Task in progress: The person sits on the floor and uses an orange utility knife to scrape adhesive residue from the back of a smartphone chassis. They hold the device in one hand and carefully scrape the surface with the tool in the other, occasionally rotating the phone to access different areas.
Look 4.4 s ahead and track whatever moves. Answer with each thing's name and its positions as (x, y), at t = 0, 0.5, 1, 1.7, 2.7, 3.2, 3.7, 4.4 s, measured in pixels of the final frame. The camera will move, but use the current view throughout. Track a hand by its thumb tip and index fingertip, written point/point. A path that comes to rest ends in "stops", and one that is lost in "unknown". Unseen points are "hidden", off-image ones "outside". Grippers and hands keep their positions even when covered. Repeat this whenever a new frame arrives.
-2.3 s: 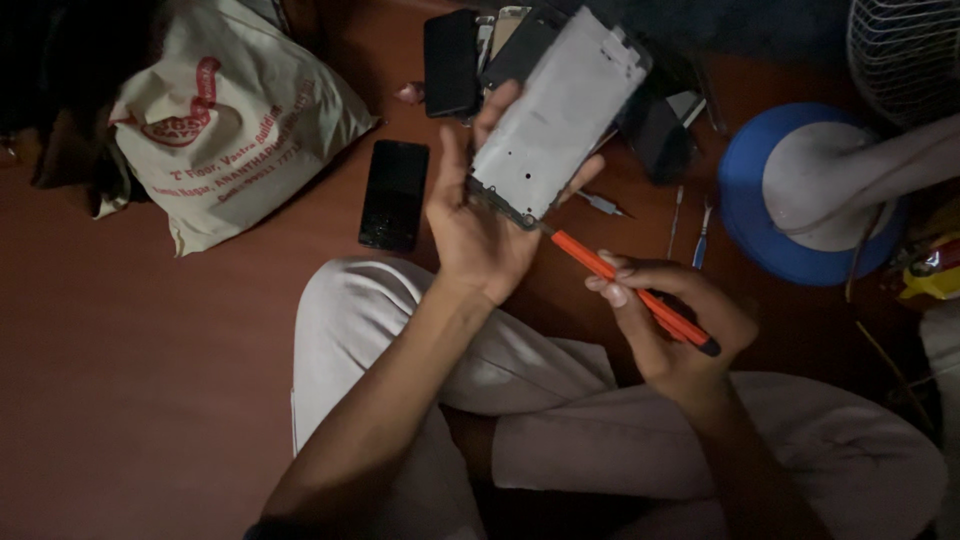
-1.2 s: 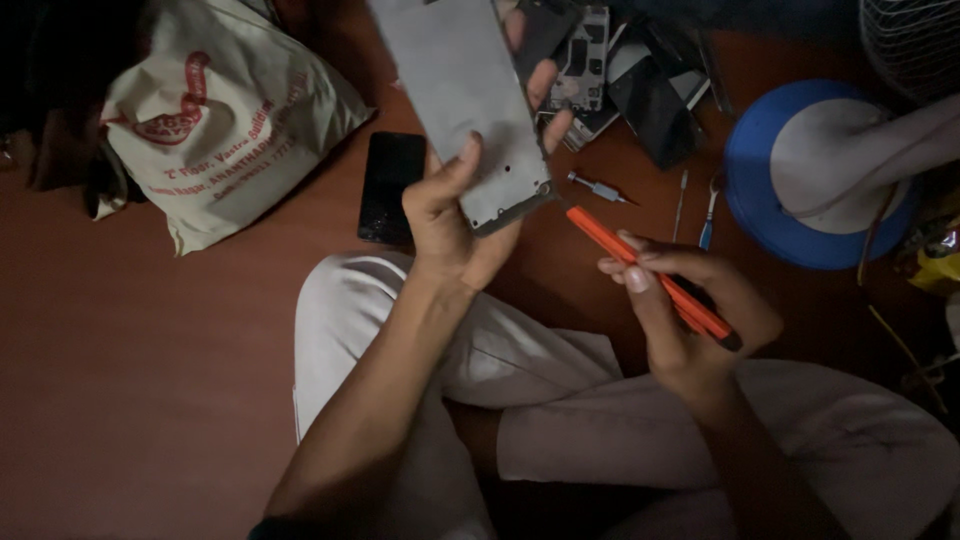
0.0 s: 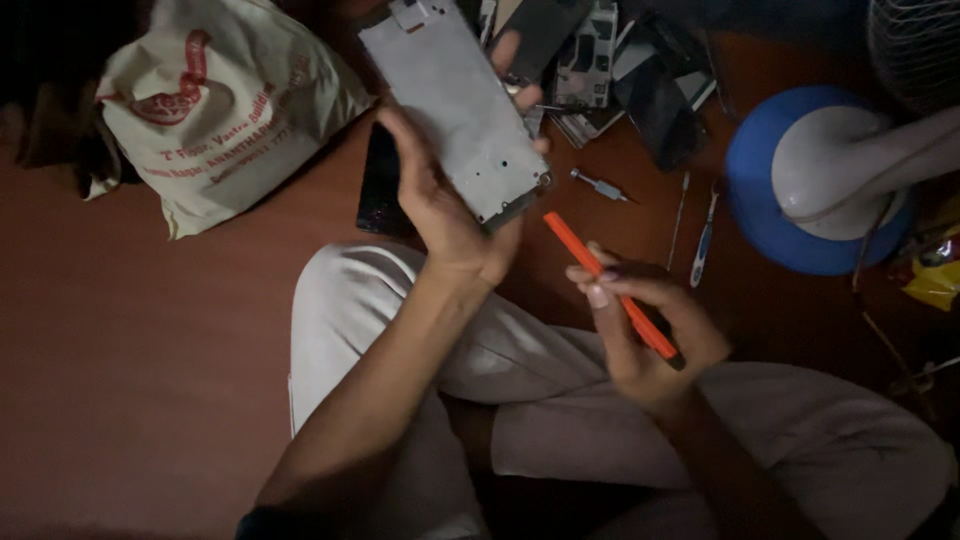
orange utility knife: (610, 287) (611, 290) (650, 259) (617, 280) (605, 289) (622, 277) (616, 290) (644, 273)
right hand: (605, 281)/(611, 274) (611, 285)/(616, 279) (645, 252)/(653, 245) (605, 286)/(612, 278) (588, 294)/(594, 285) (612, 278)/(613, 273) (608, 288)/(611, 281) (624, 270)/(628, 265)

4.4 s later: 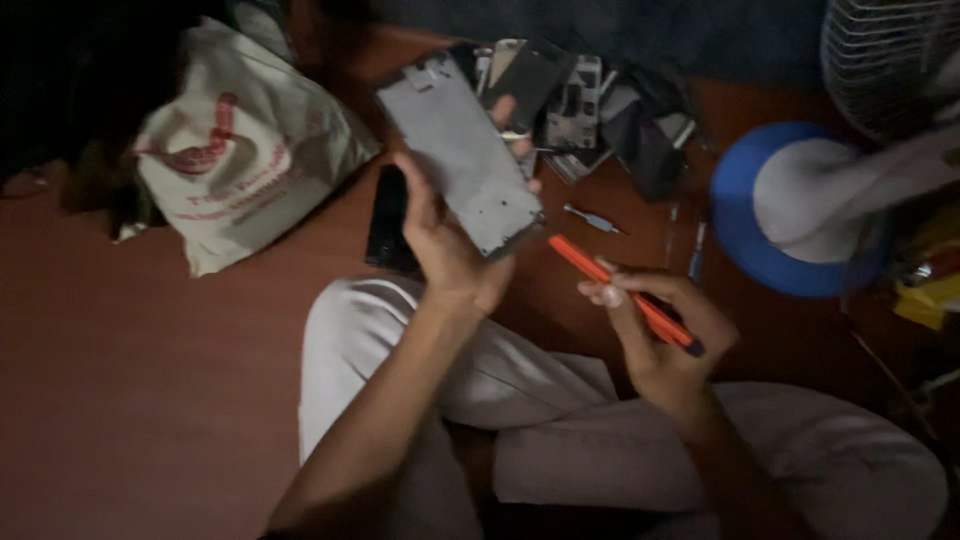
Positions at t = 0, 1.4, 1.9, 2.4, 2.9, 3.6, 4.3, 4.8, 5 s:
silver-grey smartphone chassis: (459, 154) (469, 155) (467, 154) (455, 156) (457, 158) (470, 164) (472, 161) (468, 164) (474, 173)
orange utility knife: (622, 293) (638, 293) (631, 293) (616, 307) (609, 314) (619, 315) (609, 318) (640, 297) (611, 309)
left hand: (389, 155)/(464, 99) (395, 149)/(470, 92) (391, 150)/(465, 90) (382, 154)/(460, 91) (384, 156)/(464, 93) (391, 162)/(467, 104) (400, 157)/(472, 100) (399, 161)/(467, 106) (409, 164)/(477, 115)
right hand: (605, 290)/(608, 285) (622, 288)/(624, 279) (613, 289)/(617, 283) (604, 306)/(608, 299) (597, 311)/(603, 304) (597, 308)/(599, 301) (593, 312)/(591, 308) (621, 293)/(623, 290) (598, 303)/(599, 297)

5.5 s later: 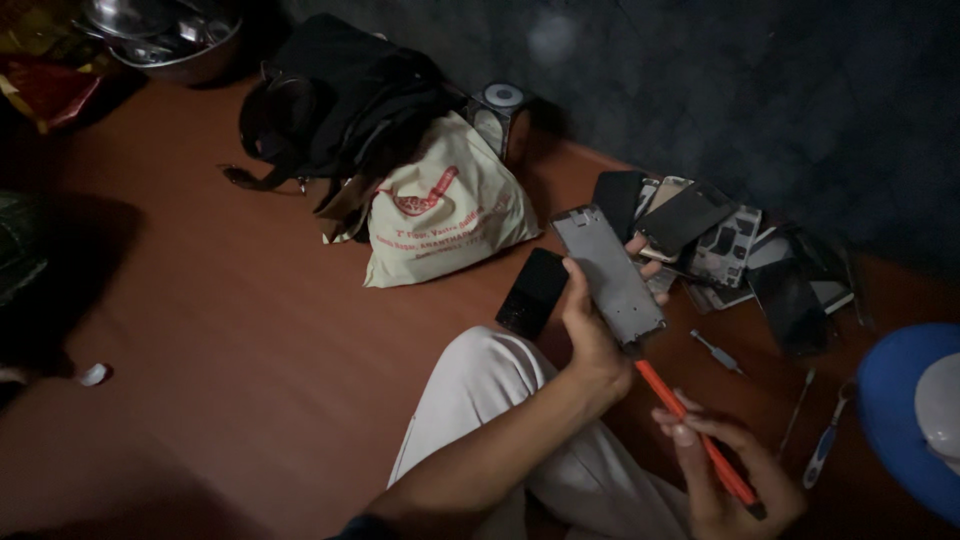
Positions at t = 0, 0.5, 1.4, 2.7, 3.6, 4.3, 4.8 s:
silver-grey smartphone chassis: (609, 276) (611, 275) (620, 289) (671, 340) (726, 252) stops
orange utility knife: (696, 435) (707, 421) (753, 410) (728, 348) (755, 341) (841, 337) (823, 364)
dark grey smartphone with home button: (682, 219) (682, 219) (682, 219) (682, 219) (693, 212) (727, 329) (712, 370)
left hand: (559, 259)/(636, 245) (560, 257)/(624, 236) (579, 261)/(626, 253) (665, 339)/(672, 337) (669, 250)/(660, 198) (681, 397)/(680, 343) (687, 365)/(692, 329)
right hand: (685, 424)/(686, 416) (696, 412)/(698, 406) (747, 409)/(743, 368) (727, 387)/(730, 361) (754, 375)/(754, 355) (807, 353)/(798, 357) (769, 361)/(766, 353)

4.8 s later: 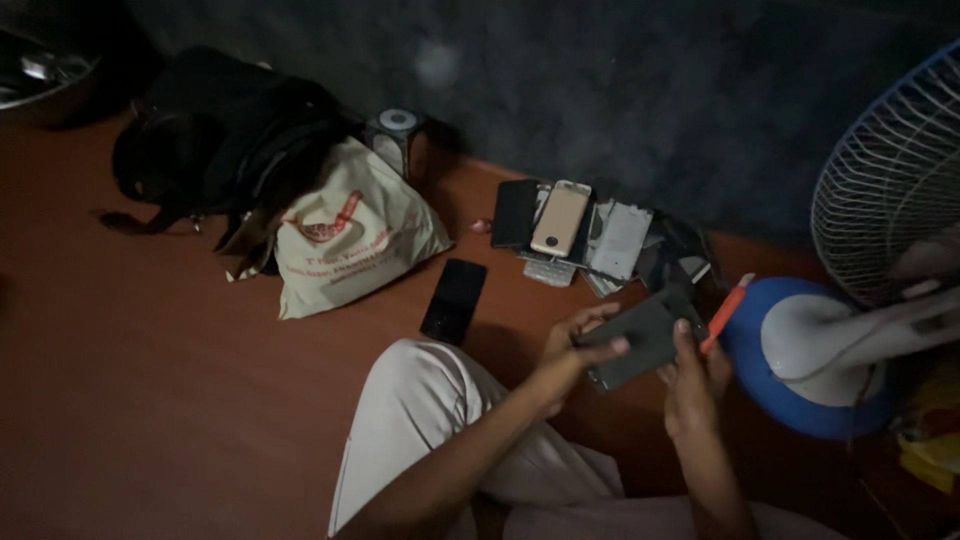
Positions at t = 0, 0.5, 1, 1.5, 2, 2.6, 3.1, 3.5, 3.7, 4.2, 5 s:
orange utility knife: (722, 318) (725, 334) (710, 329) (658, 363) (665, 373) hidden hidden hidden hidden hidden hidden
dark grey smartphone with home button: (641, 339) (634, 332) (624, 306) (606, 284) (602, 277) (627, 286) (623, 290) stops
left hand: (620, 339)/(618, 307) (546, 292)/(622, 294) (528, 280)/(603, 270) (511, 276)/(582, 250) (518, 272)/(592, 252) (548, 285)/(613, 273) (543, 282)/(611, 266) (553, 284)/(616, 275) (554, 283)/(614, 271) (563, 292)/(613, 298) (541, 281)/(603, 265)
right hand: (682, 323)/(678, 317) (720, 348)/(705, 344) (700, 359)/(687, 351) (662, 381)/(654, 360) (657, 385)/(663, 359) (634, 376)/(630, 343) (630, 386)/(618, 346) (630, 387)/(610, 344) (630, 397)/(608, 354) (635, 389)/(615, 358) (627, 393)/(606, 353)

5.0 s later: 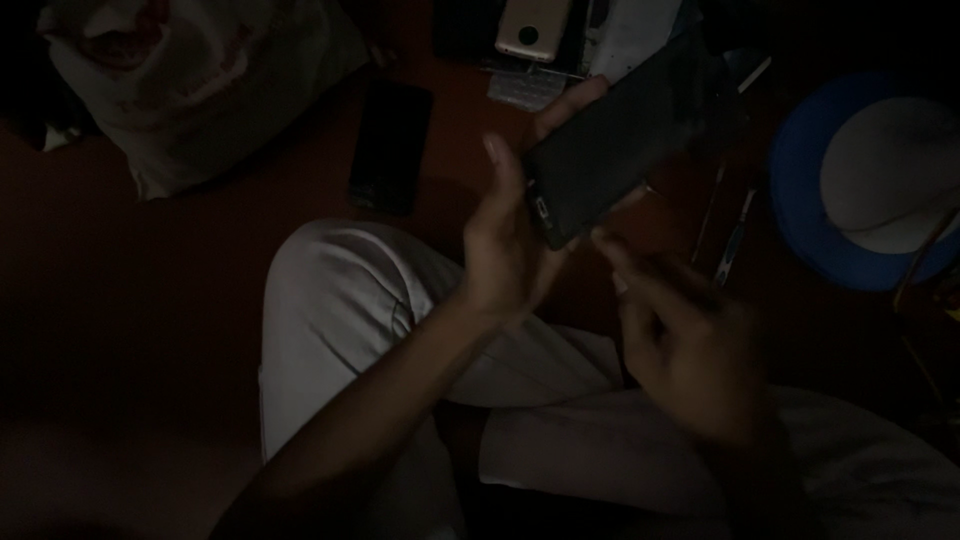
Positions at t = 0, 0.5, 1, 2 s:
left hand: (484, 132)/(592, 89) (493, 130)/(605, 98) (467, 120)/(596, 96) (462, 126)/(599, 91)
right hand: (623, 295)/(594, 239) (641, 285)/(616, 228) (669, 279)/(648, 222) (651, 280)/(629, 227)

